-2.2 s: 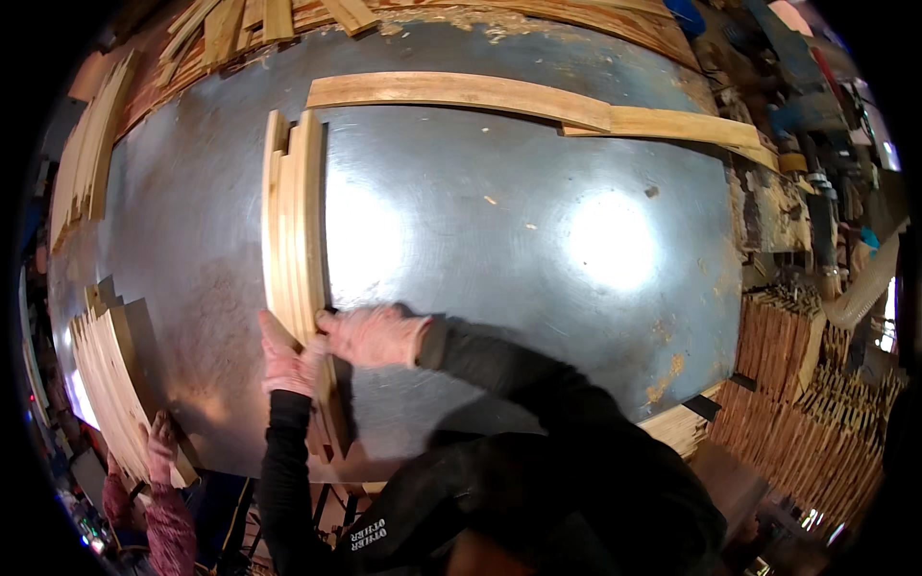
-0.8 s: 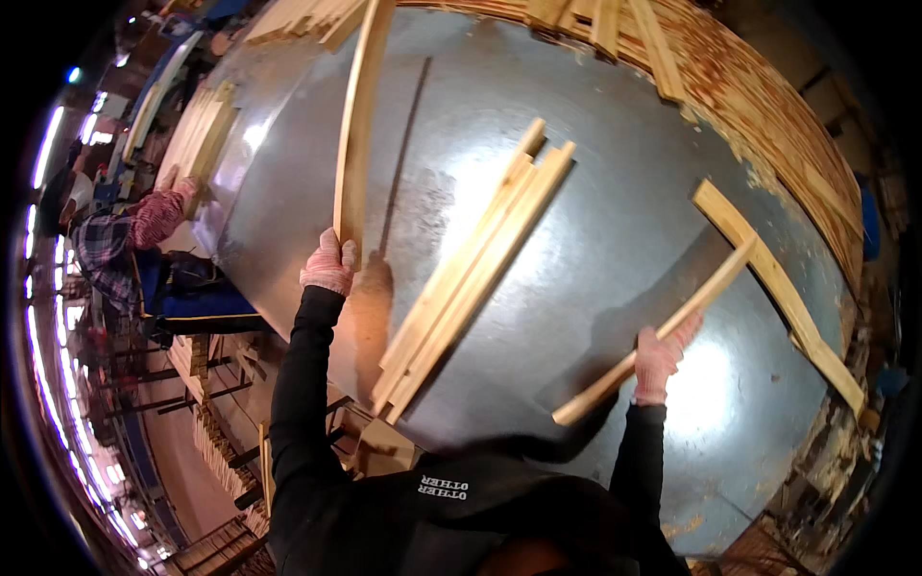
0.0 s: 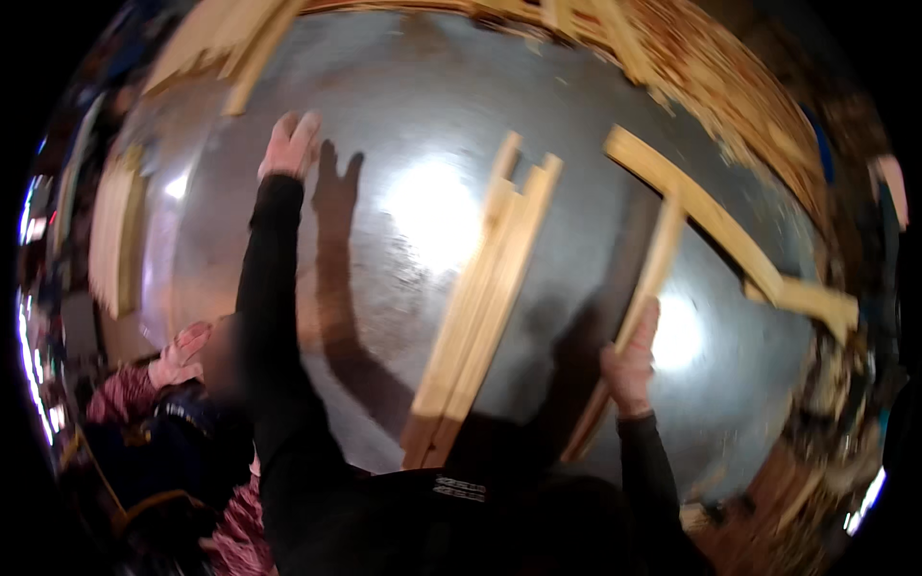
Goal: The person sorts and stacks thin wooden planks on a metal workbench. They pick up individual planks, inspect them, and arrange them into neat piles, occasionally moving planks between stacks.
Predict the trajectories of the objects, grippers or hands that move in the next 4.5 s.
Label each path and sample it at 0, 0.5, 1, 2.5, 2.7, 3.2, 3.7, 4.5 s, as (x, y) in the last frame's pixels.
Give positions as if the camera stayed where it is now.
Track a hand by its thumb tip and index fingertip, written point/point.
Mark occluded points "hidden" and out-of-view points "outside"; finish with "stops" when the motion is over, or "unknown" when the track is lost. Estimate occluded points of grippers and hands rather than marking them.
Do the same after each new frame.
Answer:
bundle of pale wooden planks: (480, 295) (462, 295) (475, 327) (543, 306) (469, 326) (492, 350) stops
thin pale plank: (634, 324) (496, 338) (496, 338) hidden hidden hidden hidden hidden
golden wooden plank: (699, 209) (595, 183) (549, 287) (524, 319) (469, 349) (530, 398) stops
brown-streaked plank: (807, 300) (807, 300) (755, 313) (792, 349) (753, 387) (682, 431) (743, 348) hidden
yellowish wooden plank: hidden (852, 369) (852, 369) (852, 369) (852, 369) (715, 375) (465, 334) (395, 251)
light wooden plank: hidden hidden hidden hidden (852, 362) (852, 362) (852, 362) (822, 318)
left hand: (307, 125)/(298, 126) (483, 346)/(449, 281) (614, 358)/(608, 341) (567, 358)/(532, 320) (489, 395)/(443, 360) (627, 387)/(597, 347) (396, 415)/(379, 412) (447, 470)/(419, 460)
right hand: (614, 345)/(649, 301) (662, 265)/(701, 239) (715, 288)/(744, 296) (718, 369)/(750, 357) (658, 432)/(705, 402) (619, 473)/(663, 431) (688, 376)/(716, 348) (746, 281)/(758, 236)

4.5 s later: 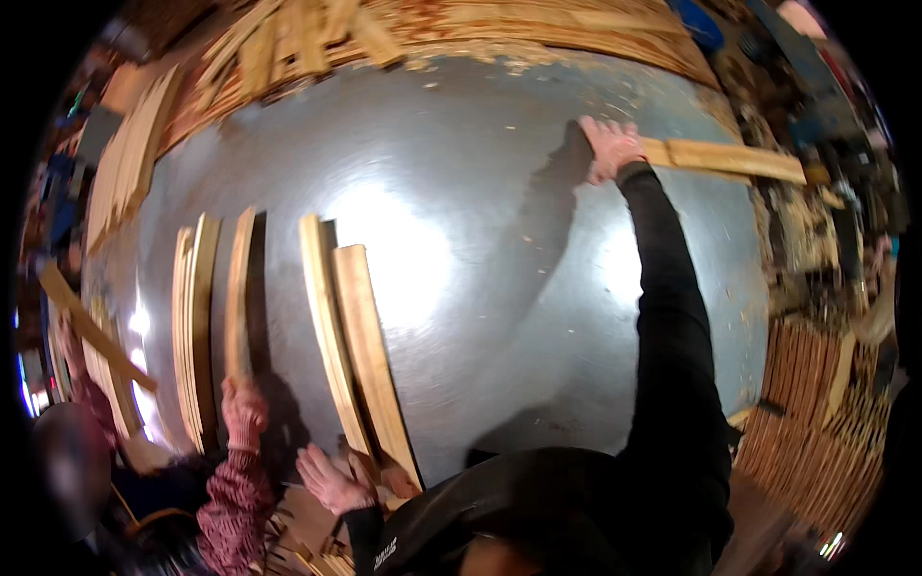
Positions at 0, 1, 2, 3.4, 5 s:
light wooden plank: (706, 156) (618, 170) (539, 265) (296, 291) (227, 303)
light wooden plank: hidden (685, 180) (549, 250) (309, 287) (235, 299)
light wooden plank: hidden (722, 161) (557, 257) (322, 290) (244, 296)
tan wooden plank: hidden hidden (745, 173) (636, 144) (433, 236)
left hand: (345, 453)/(308, 444) (539, 249)/(540, 224) (526, 368)/(495, 343) (349, 397)/(309, 386) (455, 376)/(445, 344)
right hand: (597, 172)/(584, 121) (596, 204)/(647, 188) (543, 276)/(555, 268) (589, 147)/(576, 115) (645, 144)/(635, 127)

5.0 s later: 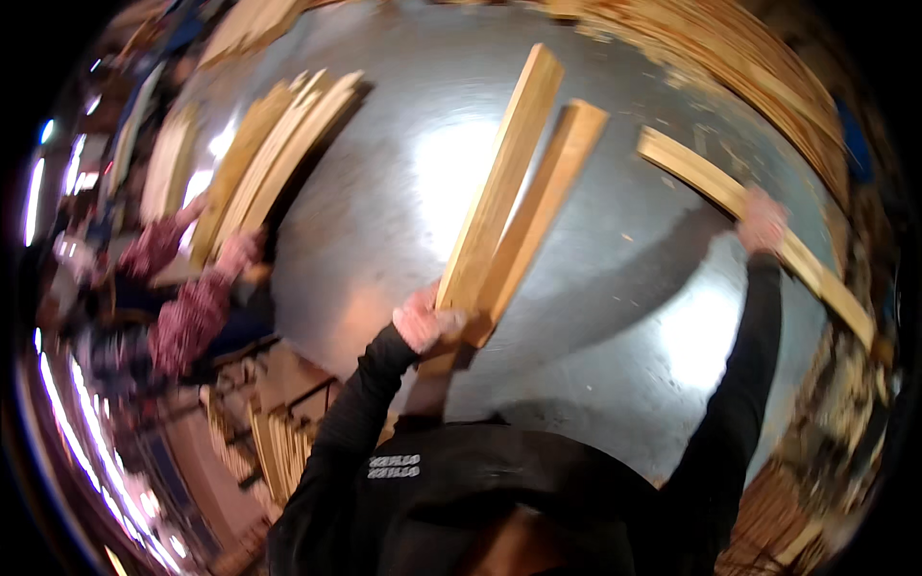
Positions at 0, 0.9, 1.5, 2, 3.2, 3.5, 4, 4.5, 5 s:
tan wooden plank: (497, 180) (299, 214) (299, 214) (299, 214) (299, 214) (299, 214) hidden hidden hidden
orange-tinted plank: (540, 216) (540, 216) (529, 212) (479, 221) (437, 202) (438, 206) (389, 223) (388, 257) (370, 232)
pale wooden plank: (756, 219) (658, 278) (577, 242) (499, 228) (451, 214) (451, 221) (395, 232) (373, 261) (359, 230)
smooth tan plank: hidden (799, 322) (799, 322) (799, 322) (799, 322) (799, 322) (799, 322) (567, 240) (370, 230)
smooth pale plank: hidden hidden hidden (829, 286) (714, 336) (681, 336) (493, 269) (375, 267) (352, 228)
left hand: (458, 319)/(467, 287) (411, 280)/(364, 241) (507, 318)/(482, 275) (512, 305)/(485, 265) (421, 317)/(400, 285) (430, 321)/(405, 288) (393, 324)/(374, 300) (394, 331)/(388, 300) (388, 321)/(344, 287)
right hand: (752, 213)/(750, 192) (653, 273)/(662, 262) (585, 204)/(599, 216) (509, 220)/(527, 195) (681, 331)/(710, 314) (629, 339)/(646, 330) (491, 269)/(479, 262) (521, 235)/(580, 209) (361, 254)/(380, 223)

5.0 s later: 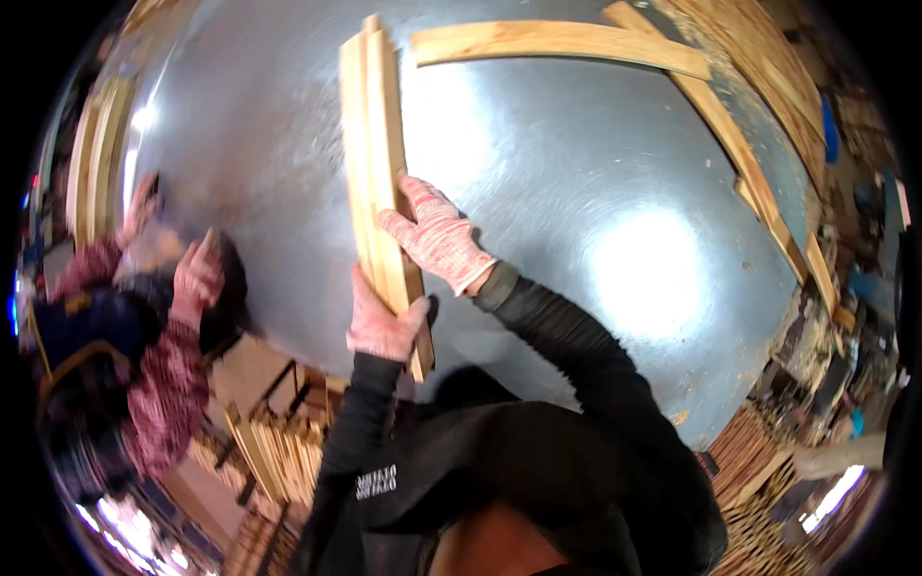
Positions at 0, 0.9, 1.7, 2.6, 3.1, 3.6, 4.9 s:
reddish-grained plank: (562, 40) (562, 40) (614, 329) (498, 305) (493, 270) (514, 315) outside
smooth pale plank: (383, 187) (289, 192) stops
honey-colored plank: (728, 137) (728, 137) (725, 300) (723, 232) (625, 330) (492, 307) hidden
brownish wooden plank: hidden hidden hidden hidden (747, 267) (694, 196) (671, 148)
left hand: (424, 300)/(355, 262) (278, 288)/(236, 301) (597, 288)/(614, 213) (415, 312)/(483, 306) (480, 277)/(469, 264) (483, 285)/(509, 281) (232, 76)/(210, 76)
right hand: (388, 219)/(405, 178) (407, 131)/(413, 106) (624, 305)/(663, 273) (690, 229)/(719, 226) (605, 298)/(598, 265) (634, 203)/(671, 180) (626, 214)/(656, 206)

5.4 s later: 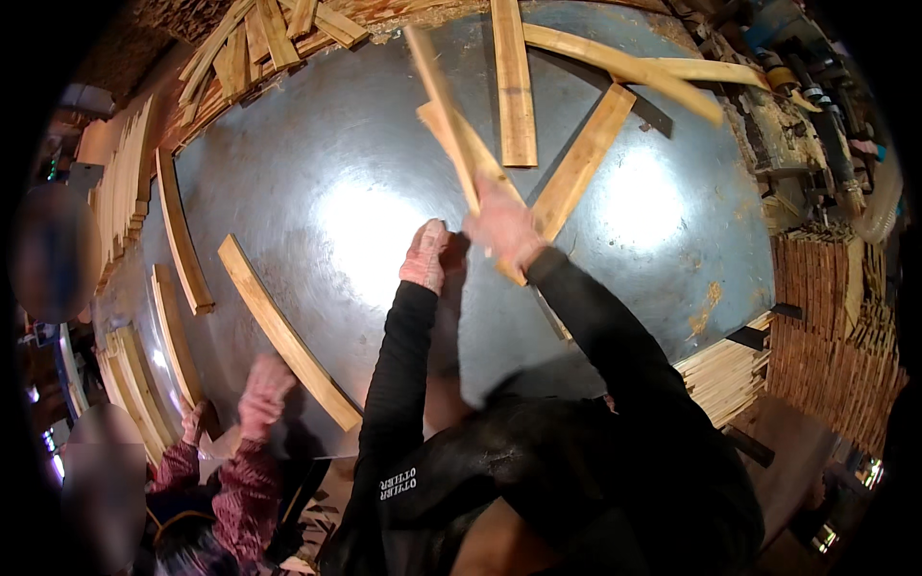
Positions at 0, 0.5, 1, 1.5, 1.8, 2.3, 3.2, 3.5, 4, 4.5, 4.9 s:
knotty pale plank: (483, 194) (483, 194) (512, 214) (435, 279) (440, 274) (428, 294) (308, 311) (319, 328) (479, 257) (400, 292) (444, 253)
amber wooden plank: (576, 173) (587, 188) (444, 283) (443, 291) (429, 244) (406, 252) (299, 314) (310, 331) (470, 256) (393, 298) (436, 254)
brownish wooden plank: (454, 144) (439, 278) (443, 257) (423, 243) (426, 220) (418, 220) (292, 313) (302, 334) (466, 263) (387, 304) (429, 259)
striped wooden plank: (513, 79) (513, 79) (513, 79) (513, 79) (479, 73) (433, 270) (319, 308) (332, 325) (493, 256) (417, 296) (452, 249)
golden knotted plank: (627, 65) (627, 65) (627, 65) (627, 65) (627, 65) (440, 131) (416, 258) stops
light pine plank: hidden hidden hidden (657, 88) (657, 88) (657, 88) (540, 104) (493, 103) (534, 278) (523, 255) (464, 256)
light pine plank: hidden (648, 73) (648, 73) (648, 73) (648, 73) (648, 73) (552, 99) (507, 133) (560, 309) (521, 331) (521, 331)
left hand: (436, 229)/(439, 225) (454, 313)/(448, 312) (481, 303)/(481, 303) (472, 309)/(476, 297) (478, 303)/(478, 296) (460, 291)/(455, 282) (369, 395)/(323, 392) (369, 390)/(345, 372) (498, 311)/(454, 300) (433, 317)/(388, 309) (476, 314)/(418, 283)
right hand: (472, 218)/(483, 181) (546, 225)/(596, 192) (513, 282)/(535, 236) (476, 270)/(485, 228) (475, 150)/(513, 108) (508, 196)/(531, 139) (528, 129)/(503, 81) (492, 143)/(471, 79) (547, 237)/(536, 236) (503, 211)/(501, 194) (458, 266)/(462, 235)

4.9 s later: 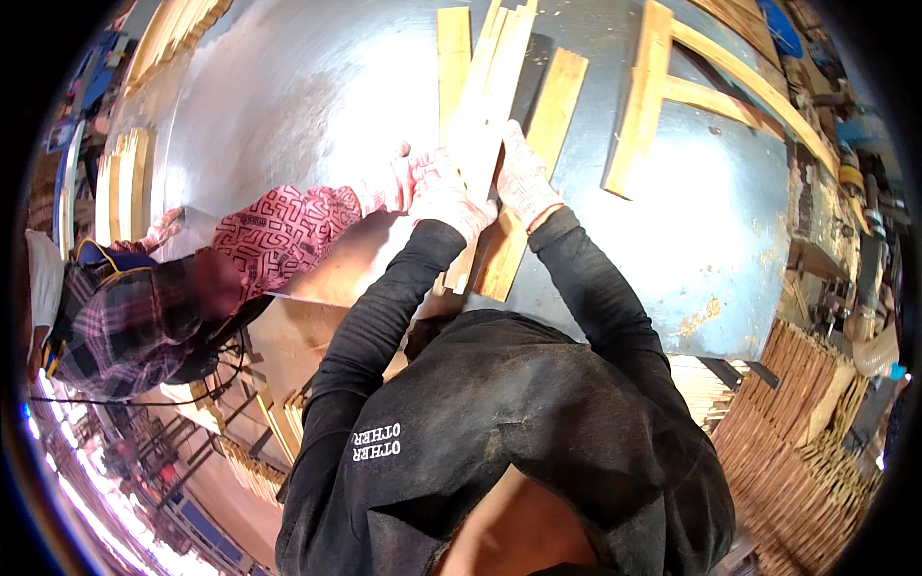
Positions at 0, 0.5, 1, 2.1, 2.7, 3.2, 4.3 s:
knotty pale plank: (480, 122) (440, 120) (459, 132) (217, 122) stops
amber wooden plank: (471, 122) (437, 116) (457, 122) (317, 74) hidden hidden hidden
brownish wooden plank: (464, 118) (432, 111) (450, 113) (313, 67) hidden hidden hidden
striped wooden plank: (488, 122) (454, 123) (477, 126) (332, 81) hidden hidden hidden
light pine plank: (500, 122) (468, 126) (489, 125) (339, 85) hidden hidden hidden
light pine plank: (533, 173) (531, 154) (501, 129) (344, 92) hidden hidden hidden
warm tan plank: (641, 98) (641, 98) (647, 41) (581, 98) (487, 92) (512, 106) (462, 135)
peach-toned plank: (756, 89) (756, 89) (756, 89) (756, 89) (586, 46) (507, 125) (477, 142)
orange-brown plank: hidden (770, 97) (770, 97) (770, 97) (770, 97) (686, 63) (626, 165)
left hand: (483, 201)/(441, 148) (452, 204)/(411, 140) (483, 216)/(437, 162) (517, 180)/(521, 183) (472, 171)/(469, 177) (485, 178)/(477, 168) (441, 174)/(427, 175)
right hand: (486, 147)/(500, 127) (511, 167)/(556, 138) (553, 126)/(594, 95) (560, 172)/(556, 149) (528, 64)/(536, 67) (668, 77)/(686, 63) (599, 187)/(615, 158)

